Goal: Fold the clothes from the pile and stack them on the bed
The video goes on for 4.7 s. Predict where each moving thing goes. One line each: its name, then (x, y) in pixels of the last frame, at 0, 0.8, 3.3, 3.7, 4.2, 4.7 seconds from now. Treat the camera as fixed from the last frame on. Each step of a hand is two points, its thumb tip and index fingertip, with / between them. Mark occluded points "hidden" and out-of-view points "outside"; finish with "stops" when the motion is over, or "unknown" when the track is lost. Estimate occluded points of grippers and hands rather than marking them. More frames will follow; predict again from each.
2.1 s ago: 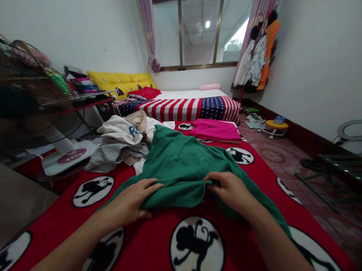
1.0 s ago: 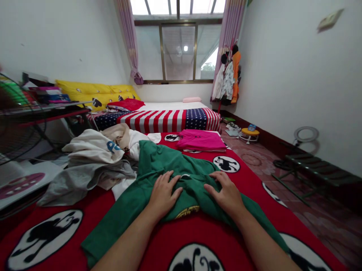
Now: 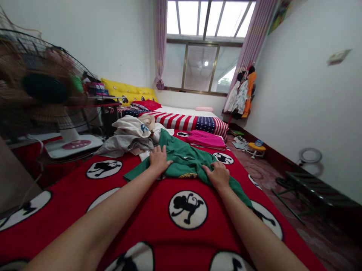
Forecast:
green polo shirt: (184, 160) (186, 161) (191, 178) (191, 172) (192, 165) (194, 187)
left hand: (172, 161)/(167, 150) (139, 170)/(140, 164) (175, 144)/(172, 129) (149, 193)/(156, 174) (146, 169)/(153, 169) (129, 199)/(129, 204)
right hand: (206, 166)/(210, 167) (245, 186)/(245, 184) unknown

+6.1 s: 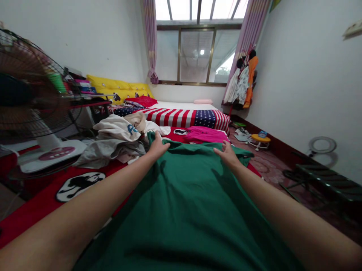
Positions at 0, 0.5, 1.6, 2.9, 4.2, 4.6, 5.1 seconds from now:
green polo shirt: (193, 199) (201, 202) (197, 200) (201, 197) (195, 215) (196, 192) (195, 192)
left hand: (170, 143)/(159, 130) (182, 175)/(180, 163) (144, 167)/(140, 162) (182, 168)/(178, 159) (99, 257)/(105, 259) (131, 256)/(135, 246) outside
right hand: (214, 147)/(221, 138) (230, 173)/(232, 165) (249, 179)/(251, 176) (246, 163)/(247, 165) outside (250, 257)/(249, 254) outside

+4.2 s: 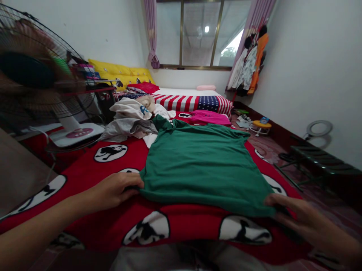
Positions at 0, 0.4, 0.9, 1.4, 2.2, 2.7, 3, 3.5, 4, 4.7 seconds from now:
green polo shirt: (201, 164) (202, 151) (201, 151) (202, 151) (199, 163) (202, 167) (202, 167) (202, 167) (202, 167) (201, 156)
left hand: (137, 188)/(141, 190) (160, 185)/(160, 182) (154, 230)/(154, 232) (159, 155)/(161, 149) (128, 197)/(132, 193) (144, 181)/(138, 184) (152, 164)/(156, 152) (177, 153)/(178, 146) (189, 143)/(187, 136) (190, 143)/(188, 136)
right hand: (268, 209)/(267, 205) (238, 188)/(237, 187) (242, 238)/(249, 243) (245, 168)/(245, 162) unknown

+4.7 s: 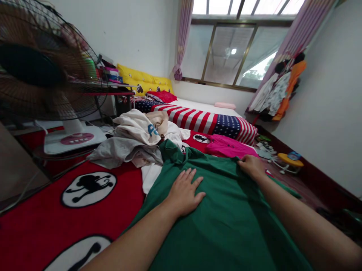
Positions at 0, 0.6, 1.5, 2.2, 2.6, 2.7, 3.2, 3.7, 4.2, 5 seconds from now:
green polo shirt: (215, 207) (214, 209) (217, 206) (217, 211) (213, 211) (214, 214) (214, 214) (215, 212) (213, 214) (226, 240)
right hand: (240, 163)/(241, 166) (194, 149)/(196, 144) (193, 151)/(193, 142) (242, 164)/(242, 165) (234, 163)/(238, 158) (223, 169)/(225, 163) (200, 196)/(197, 187) (201, 197)/(197, 188) (200, 197)/(197, 188) outside

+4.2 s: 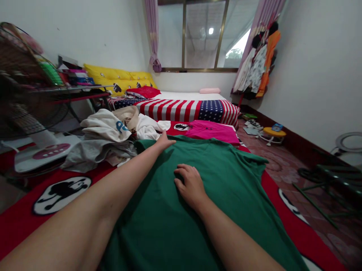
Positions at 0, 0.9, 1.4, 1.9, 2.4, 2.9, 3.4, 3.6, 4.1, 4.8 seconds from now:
green polo shirt: (198, 192) (196, 209) (201, 222) (191, 215) (181, 209) (173, 205) (194, 208) (209, 204) (218, 196) (219, 195)
left hand: (177, 141)/(169, 130) (102, 246)/(116, 211) (70, 268)/(82, 267) unknown
right hand: (177, 179)/(174, 172) outside outside unknown

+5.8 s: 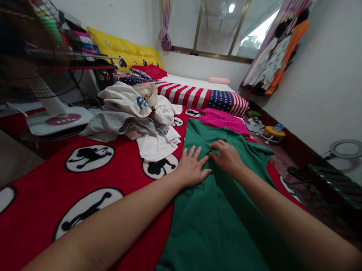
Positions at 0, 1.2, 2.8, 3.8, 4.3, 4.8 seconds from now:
green polo shirt: (223, 184) hidden (217, 185) (203, 193) (197, 191) (202, 181)

